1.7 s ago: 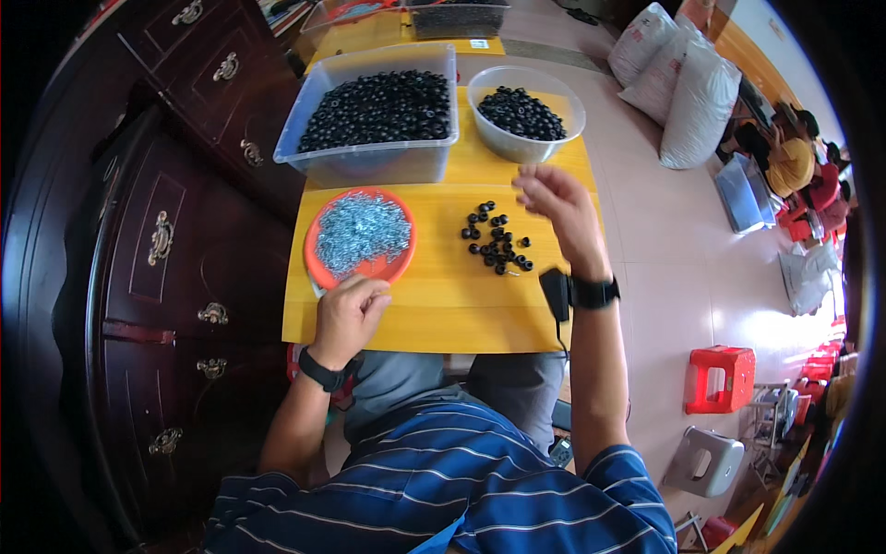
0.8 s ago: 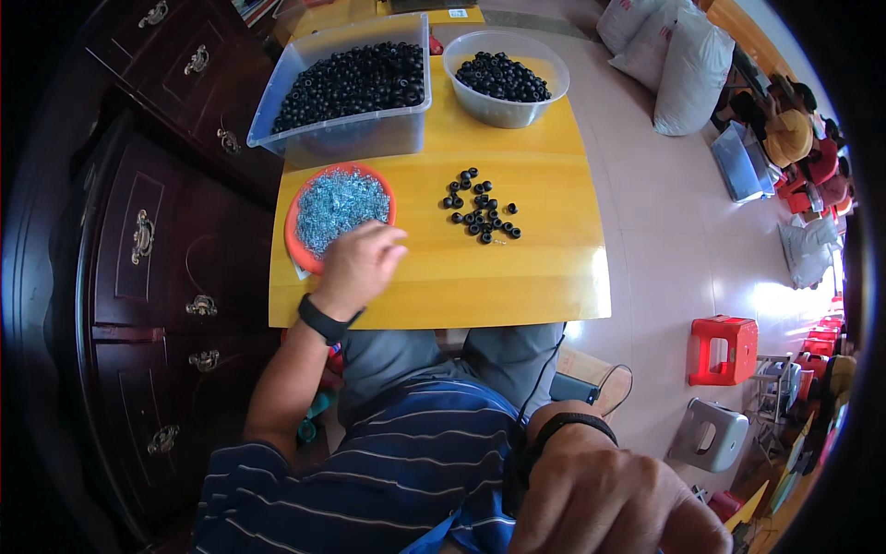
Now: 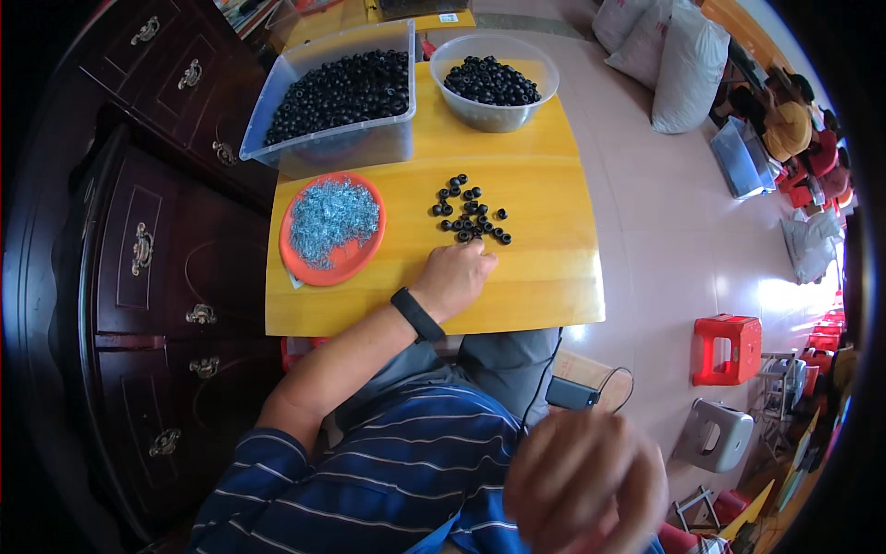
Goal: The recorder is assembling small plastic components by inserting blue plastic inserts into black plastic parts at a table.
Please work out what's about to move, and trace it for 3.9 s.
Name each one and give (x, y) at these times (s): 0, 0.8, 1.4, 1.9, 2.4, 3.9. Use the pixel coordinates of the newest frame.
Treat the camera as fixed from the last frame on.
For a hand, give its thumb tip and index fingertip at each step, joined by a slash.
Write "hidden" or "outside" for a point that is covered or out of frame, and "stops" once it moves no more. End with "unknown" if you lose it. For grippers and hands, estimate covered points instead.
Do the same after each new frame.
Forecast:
black round plastic shell: hidden (477, 241) (468, 263) (459, 289) (458, 291) hidden
left hand: (487, 271)/(480, 269) (440, 305)/(435, 302) (403, 293)/(405, 287) (439, 296)/(439, 287) (444, 298)/(446, 292) (445, 304)/(452, 291)
right hand: (608, 547)/outside (481, 244)/(487, 242) (467, 268)/(468, 266) (469, 291)/(459, 282) (468, 294)/(459, 277) (449, 305)/(440, 288)

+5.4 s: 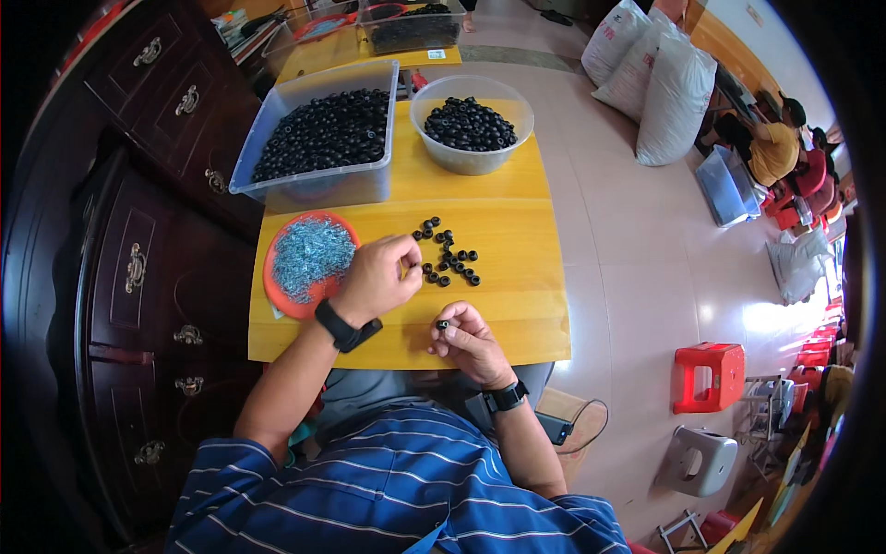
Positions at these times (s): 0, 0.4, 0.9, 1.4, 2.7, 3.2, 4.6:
black round plastic shell: (442, 324) (423, 331) (419, 324) (416, 327) (409, 331) (410, 329) (406, 343)
small black plastic insert: hidden (396, 318) (401, 324) (404, 329) (400, 333) (398, 338) hidden
left hand: (416, 267)/(413, 261) (398, 324)/(397, 316) (399, 328)/(395, 320) (403, 333)/(398, 329) (400, 337)/(393, 334) (397, 341)/(391, 337) (406, 355)/(408, 336)
right hand: (449, 327)/(443, 319) (437, 326)/(428, 321) (430, 324)/(420, 314) (429, 329)/(418, 317) (422, 331)/(415, 321) (423, 330)/(416, 320) (420, 338)/(415, 336)

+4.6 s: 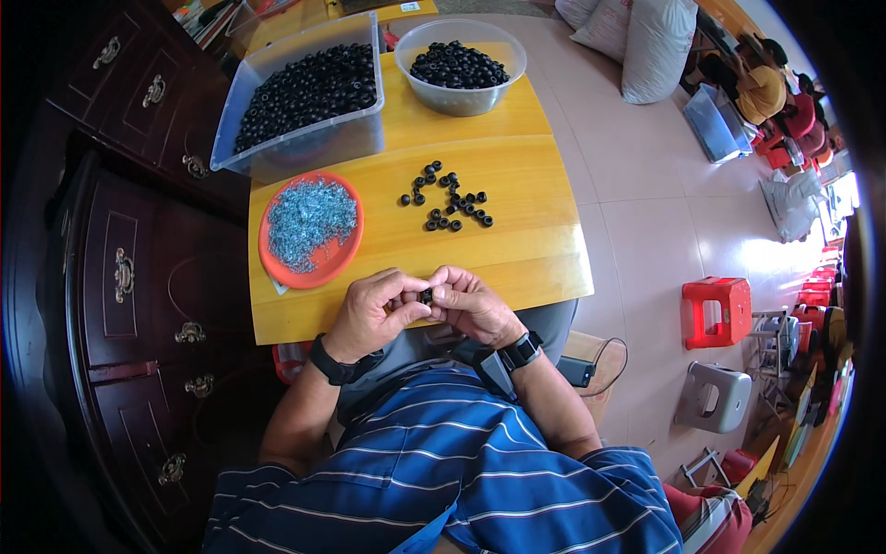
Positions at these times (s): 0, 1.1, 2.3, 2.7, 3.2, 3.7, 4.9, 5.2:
black round plastic shell: hidden hidden hidden (457, 227) (457, 226) hidden (418, 280) (415, 280)
left hand: (427, 309)/(427, 288) (430, 309)/(424, 296) (399, 300)/(395, 298) (407, 304)/(404, 305) (412, 294)/(406, 290) (373, 223)/(370, 217) (335, 256)/(329, 260) (396, 285)/(393, 284)
right hand: (439, 289)/(433, 288) (433, 294)/(434, 284) (452, 224)/(450, 222) (479, 84)/(493, 66) (461, 234)/(464, 222) (467, 241)/(471, 235) (428, 279)/(418, 274) (428, 277)/(415, 273)

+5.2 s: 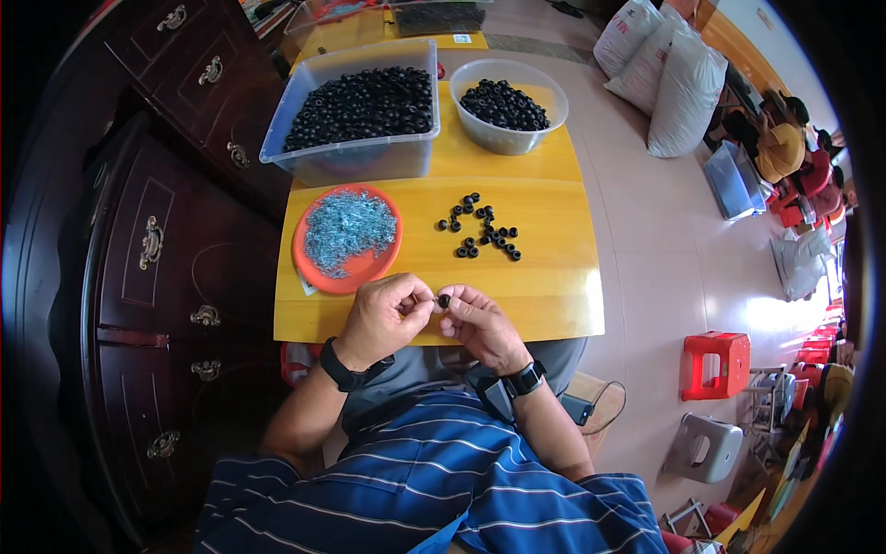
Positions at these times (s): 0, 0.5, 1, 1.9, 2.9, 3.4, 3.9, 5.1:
black round plastic shell: (443, 301) (447, 303) (449, 301) (457, 294) (472, 300) (469, 300) (466, 298) (461, 295)
small black plastic insert: hidden hidden hidden hidden hidden (446, 219) (442, 239) (456, 301)
left hand: (426, 303)/(424, 301) (439, 313)/(439, 309) (446, 310)/(449, 297) (451, 299)/(454, 289) (443, 227)/(440, 225) (447, 224)/(441, 217) (435, 242)/(440, 237) (454, 306)/(453, 294)
right hand: (454, 299)/(443, 294) (453, 304)/(443, 297) (459, 300)/(446, 294) (465, 292)/(453, 288) (483, 296)/(471, 296) (477, 299)/(462, 291) (476, 296)/(462, 292) (473, 293)/(463, 288)

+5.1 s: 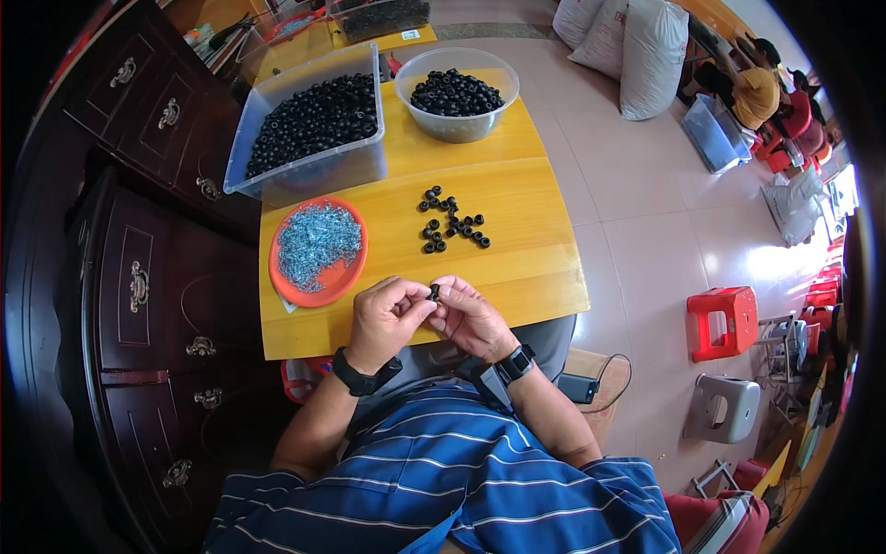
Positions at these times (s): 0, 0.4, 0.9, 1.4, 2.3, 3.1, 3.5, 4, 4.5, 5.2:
black round plastic shell: (433, 291) (431, 297) (431, 303) (426, 304) (426, 304) (423, 304) (421, 304) (422, 303) (421, 304) (430, 292)
left hand: (428, 303)/(425, 291) (432, 310)/(436, 289) (435, 314)/(436, 301) (429, 310)/(430, 303) (429, 313)/(429, 300) (423, 313)/(417, 301) (421, 313)/(417, 303) (422, 312)/(417, 303) (422, 311)/(416, 304) (415, 316)/(414, 298)
right hand: (446, 287)/(436, 283) (442, 291)/(440, 286) (442, 296)/(443, 294) (436, 301)/(441, 298) (439, 295)/(440, 296) (434, 296)/(436, 296) (433, 297)/(435, 295) (434, 297)/(435, 296) (433, 298)/(435, 296) (443, 282)/(444, 285)

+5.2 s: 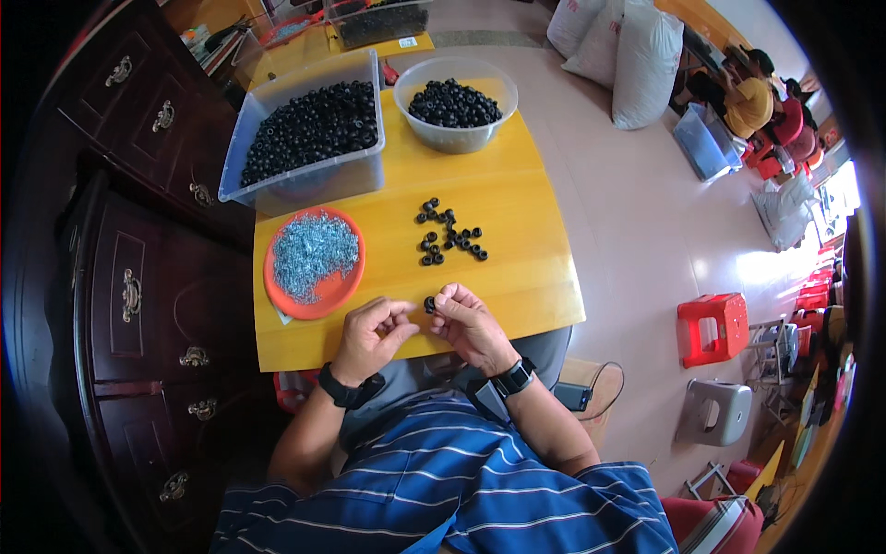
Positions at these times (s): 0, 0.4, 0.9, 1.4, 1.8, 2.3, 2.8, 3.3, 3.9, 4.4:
black round plastic shell: (476, 233) (476, 233) (476, 233) (474, 229) (484, 219) (467, 285) (469, 281) (469, 283) hidden hidden
left hand: (414, 328)/(413, 311) (398, 342)/(396, 334) (388, 342)/(385, 335) (344, 312)/(340, 307) (385, 291)/(381, 286) (440, 224)/(444, 221) (443, 230)/(445, 226) (409, 298)/(406, 292) (320, 289)/(319, 287) (323, 279)/(327, 276)
right hand: (442, 295)/(444, 297) (483, 99)/(480, 103) (488, 234)/(492, 227) (481, 232)/(480, 220) (483, 229)/(482, 219) (465, 288)/(465, 284) (467, 285)/(460, 278) (470, 286)/(466, 281) (438, 307)/(434, 307) (435, 307)/(435, 309)

